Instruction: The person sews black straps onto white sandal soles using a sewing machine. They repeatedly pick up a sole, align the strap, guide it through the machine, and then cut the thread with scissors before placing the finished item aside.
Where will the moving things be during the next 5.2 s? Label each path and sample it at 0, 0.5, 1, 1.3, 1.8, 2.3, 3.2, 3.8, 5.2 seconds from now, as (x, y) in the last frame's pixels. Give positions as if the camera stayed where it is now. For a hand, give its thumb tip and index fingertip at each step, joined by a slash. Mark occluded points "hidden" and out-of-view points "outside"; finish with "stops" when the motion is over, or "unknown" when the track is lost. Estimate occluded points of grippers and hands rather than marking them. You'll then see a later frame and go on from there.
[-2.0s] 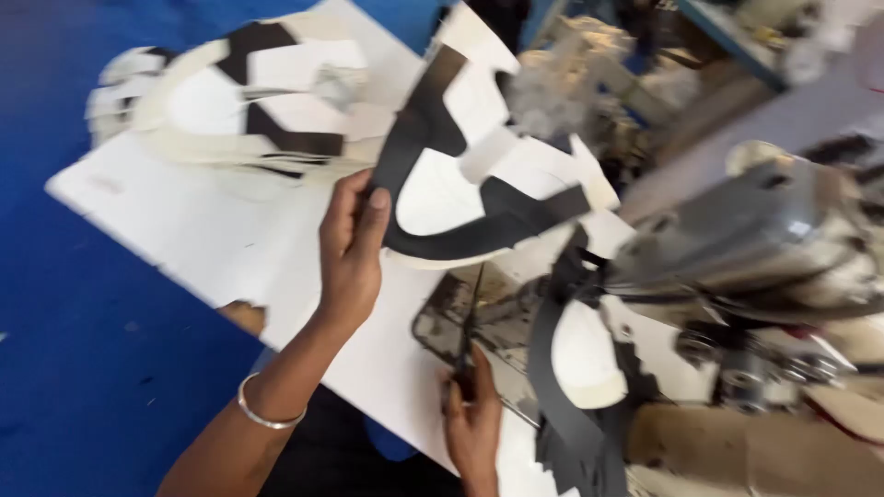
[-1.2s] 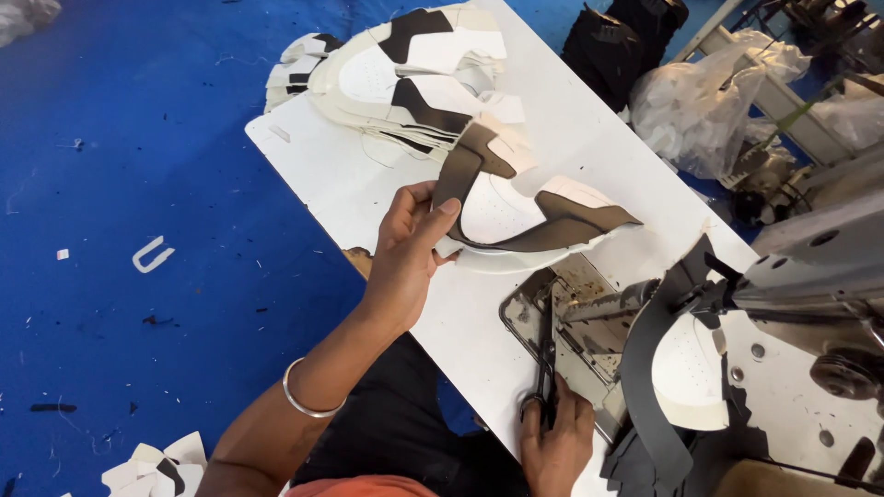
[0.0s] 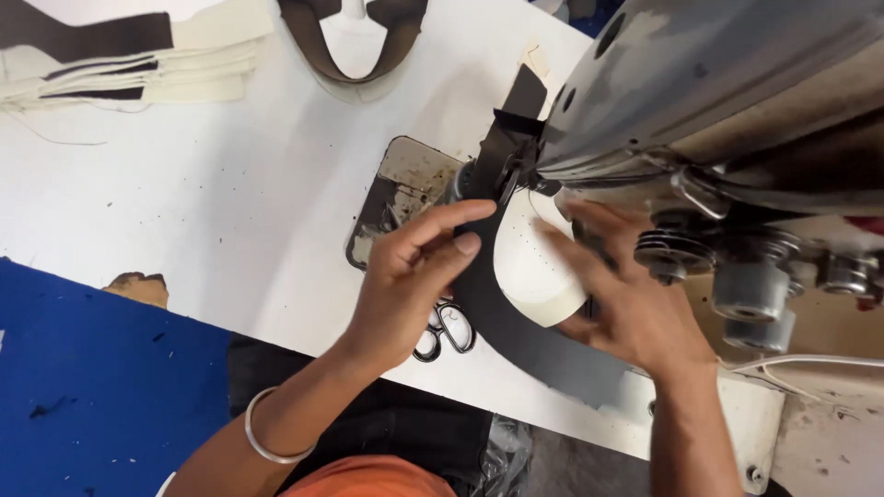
white shoe upper with black trim: (532, 248) (526, 232) (540, 226) (540, 223) (554, 225) (547, 229) (564, 243) (556, 248) (548, 274)
left hand: (480, 249)/(493, 216) (474, 257)/(480, 217) (483, 237)/(485, 198) (487, 227)/(487, 191) (496, 252)/(484, 218) (468, 244)/(478, 224) (470, 255)/(479, 224) (454, 251)/(472, 214) (455, 247)/(476, 211)
right hand: (564, 304)/(570, 217) (583, 291)/(523, 226) (572, 285)/(536, 203) (576, 279)/(543, 198) (579, 271)/(549, 197) (558, 291)/(531, 212) (533, 328)/(529, 201) (501, 316)/(533, 201) (418, 304)/(544, 225)

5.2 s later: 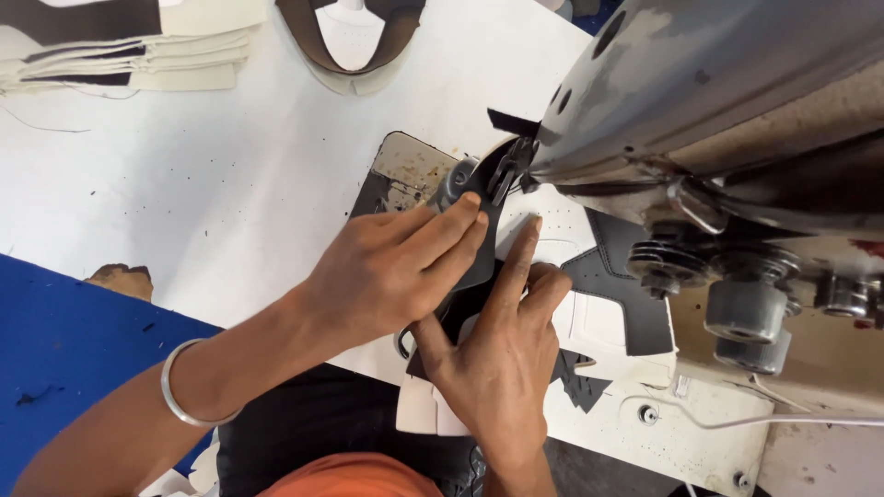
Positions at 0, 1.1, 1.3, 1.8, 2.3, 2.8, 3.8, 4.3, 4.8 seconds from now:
white shoe upper with black trim: (546, 283) (529, 280) (532, 280) (530, 259) (546, 220) (557, 161) (507, 138) stops
white shoe upper with black panels: (110, 19) (110, 19) (110, 19) (110, 19) (110, 19) (110, 19) outside outside (465, 330)
left hand: (448, 251)/(471, 216) (442, 256)/(456, 231) (449, 248)/(464, 223) (478, 210)/(483, 178) (482, 203)/(514, 161) (507, 237)/(503, 141) (8, 28)/outside outside (360, 293)/(357, 278)
right hand: (408, 309)/(543, 230) (477, 307)/(518, 265) (490, 310)/(526, 273) (509, 266)/(542, 233) (537, 232)/(560, 186) (573, 205)/(592, 199) (630, 344)/(681, 352) unknown

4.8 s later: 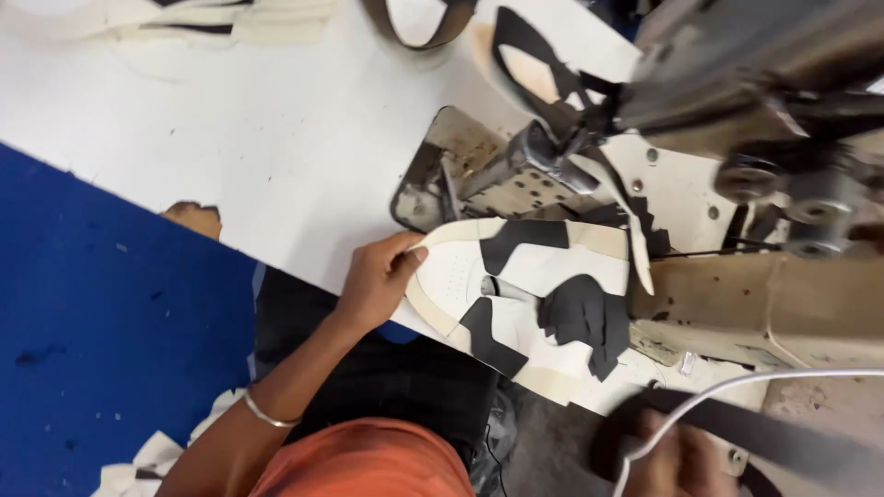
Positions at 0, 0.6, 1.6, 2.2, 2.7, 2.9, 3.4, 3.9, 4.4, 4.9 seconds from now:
white shoe upper with black panels: (511, 293) (497, 268) (520, 391) (499, 398) (500, 400) (491, 397) (497, 396) (566, 224) (562, 212) (580, 198)
curved black strap: hidden (420, 240) (495, 340) (453, 342) (449, 330) (443, 330) (486, 339) (545, 175) (548, 160) (540, 144)
left hand: (424, 247)/(420, 235) (393, 241)/(416, 250) (405, 350)/(403, 334) (445, 362)/(448, 324) (444, 326)/(439, 338) (441, 322)/(432, 350) (481, 347)/(476, 339) (518, 197)/(556, 183) (535, 160)/(560, 160) (539, 150)/(568, 143)

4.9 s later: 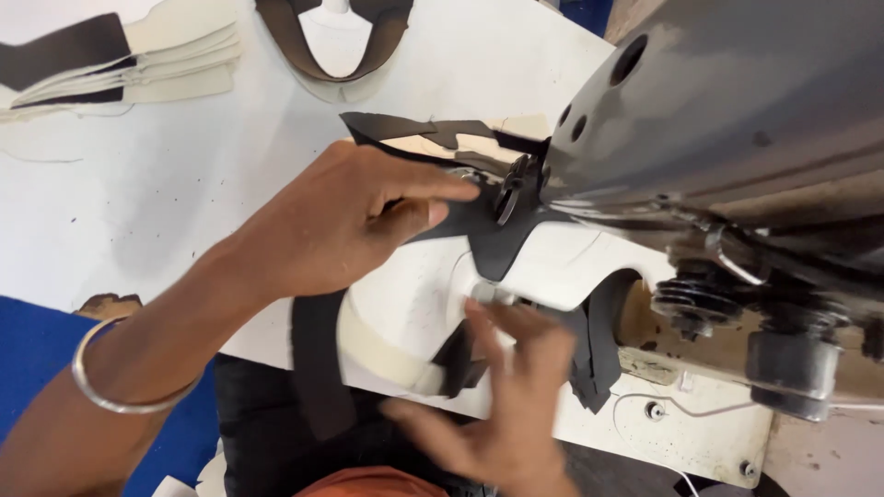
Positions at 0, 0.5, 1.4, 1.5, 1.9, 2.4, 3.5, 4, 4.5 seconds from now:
black-handled scissors: (395, 318) (395, 318) (395, 318) (395, 318) (381, 359) (356, 303) (425, 376) stops
white shoe upper with black trim: (442, 141) (442, 141) (442, 141) (442, 141) (308, 119) (321, 43) (372, 68) stops
white shoe upper with black panels: (470, 290) (519, 286) (533, 247) (537, 249) (537, 249) (537, 249) (525, 255) (542, 256) (547, 267)
curved black strap: (414, 221) (441, 302) (457, 271) (472, 284) (472, 284) (472, 284) (464, 283) (481, 275) (481, 270)
left hand: (435, 208)/(472, 189) (460, 270)/(470, 228) (372, 259)/(362, 226) (291, 203)/(275, 179) (262, 119)/(255, 84) (252, 144)/(188, 94) (461, 288)/(466, 236) (469, 285)/(469, 241) (478, 303)/(472, 261)
right hand: (430, 381)/(491, 301) (575, 349)/(504, 278) (566, 298)/(600, 232) (519, 330)/(566, 299) (407, 403)/(409, 359) (385, 314)/(379, 258) (574, 299)/(506, 233) (591, 291)/(541, 212) (581, 311)/(532, 239)

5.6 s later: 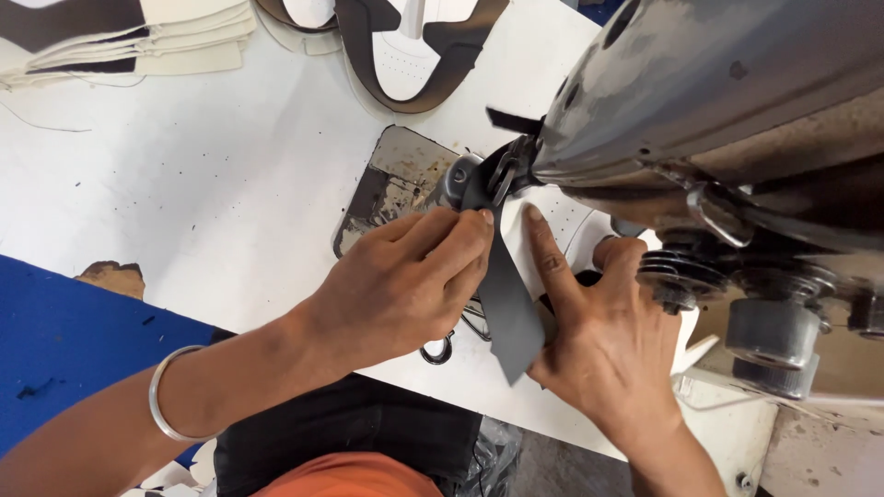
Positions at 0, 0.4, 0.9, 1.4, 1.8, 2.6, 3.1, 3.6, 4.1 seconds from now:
white shoe upper with black panels: (566, 255) (565, 262) (563, 272) (552, 287) (546, 298) (534, 293) (541, 290) (533, 280) (547, 245)
curved black strap: (495, 242) (487, 244) (485, 248) (486, 244) (488, 246) (457, 259) (471, 246) (491, 209) (526, 137)
left hand: (461, 264)/(477, 234) (463, 267)/(471, 243) (469, 270)/(466, 256) (454, 267)/(470, 243) (457, 260)/(475, 233) (430, 266)/(472, 231) (460, 271)/(475, 243) (468, 246)/(483, 217) (488, 181)/(502, 155)
right hand: (542, 335)/(536, 207) (499, 329)/(534, 213) (462, 321)/(541, 221) (446, 330)/(548, 229) (424, 335)/(543, 241) (465, 317)/(528, 250) (491, 320)/(533, 275) (498, 308)/(532, 273) (530, 244)/(563, 212)

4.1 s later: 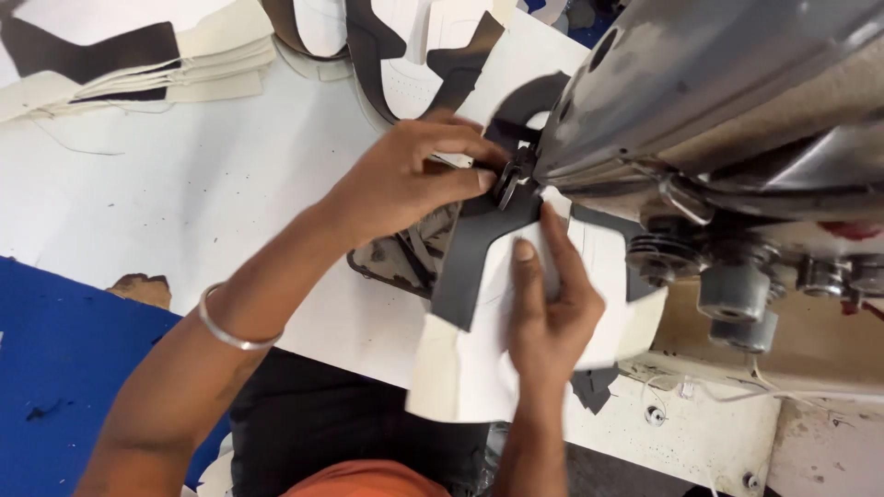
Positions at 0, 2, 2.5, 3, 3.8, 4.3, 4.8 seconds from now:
white shoe upper with black panels: (539, 248) (532, 165) stops
curved black strap: (504, 138) (445, 115) stops
white shoe upper with black panels: (117, 41) outside outside (466, 341) (487, 311) (473, 369) (483, 428)
curved black strap: hidden hidden hidden (762, 476) (405, 275) (461, 338) (462, 378)
left hand: (480, 188)/(493, 164) (25, 27)/outside outside (389, 288)/(385, 275) (369, 290)/(389, 283) (385, 365)/(382, 348) (383, 396)/(386, 376)

